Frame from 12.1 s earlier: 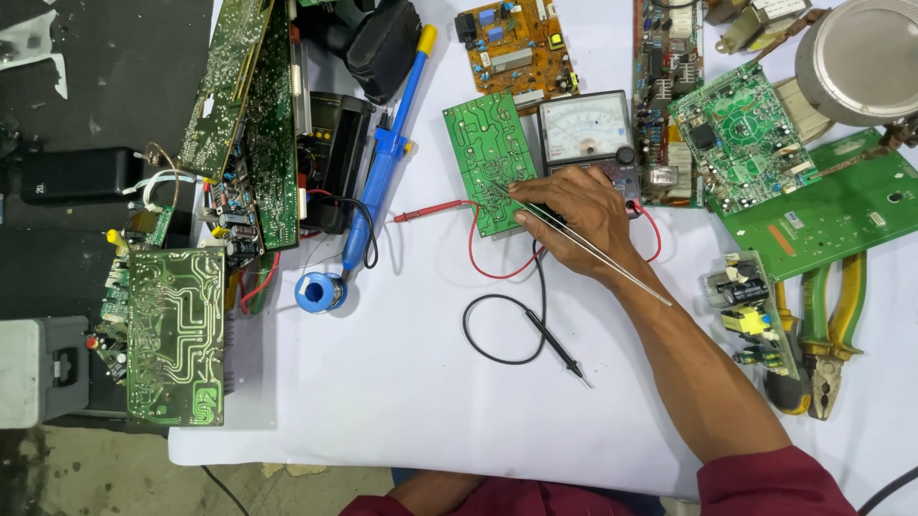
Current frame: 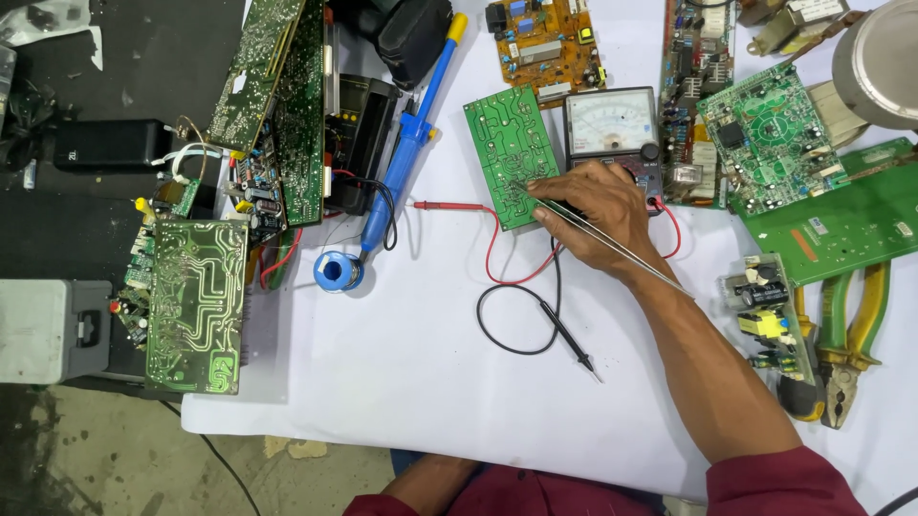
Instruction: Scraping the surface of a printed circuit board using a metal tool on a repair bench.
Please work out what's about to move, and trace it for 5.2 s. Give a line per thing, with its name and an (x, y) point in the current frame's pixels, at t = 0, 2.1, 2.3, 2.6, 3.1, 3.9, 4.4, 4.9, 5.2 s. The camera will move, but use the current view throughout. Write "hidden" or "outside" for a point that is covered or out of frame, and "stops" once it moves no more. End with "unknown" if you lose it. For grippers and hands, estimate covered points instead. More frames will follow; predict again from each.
long metal tweezers: (612, 245) (613, 245) (602, 246) (589, 256) (605, 258) (617, 254) (606, 258) stops
small green printed circuit board: (514, 156) (514, 156) (514, 156) (514, 156) (526, 163) (533, 164) stops

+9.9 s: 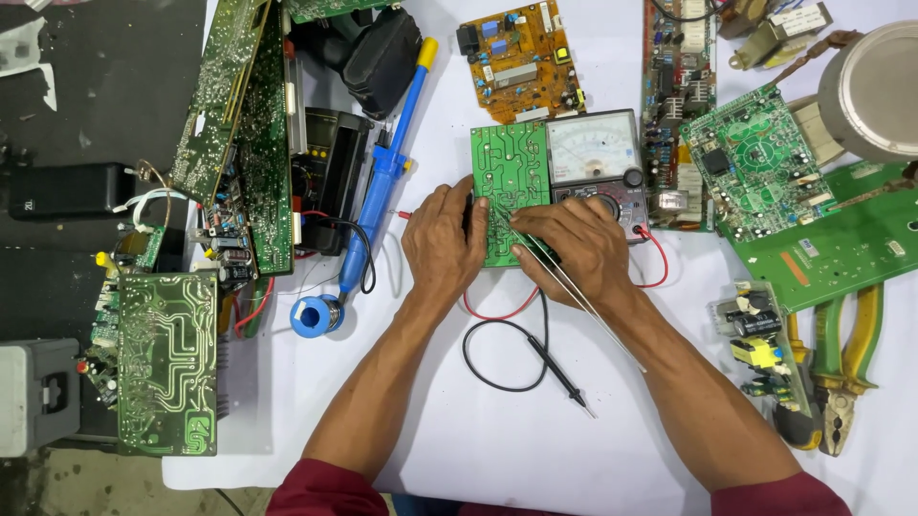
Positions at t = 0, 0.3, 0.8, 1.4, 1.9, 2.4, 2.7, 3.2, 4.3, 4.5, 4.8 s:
long metal tweezers: (574, 291) (582, 292) (581, 290) (592, 292) (582, 289) (578, 296) (587, 291) (575, 298) (594, 291) stops

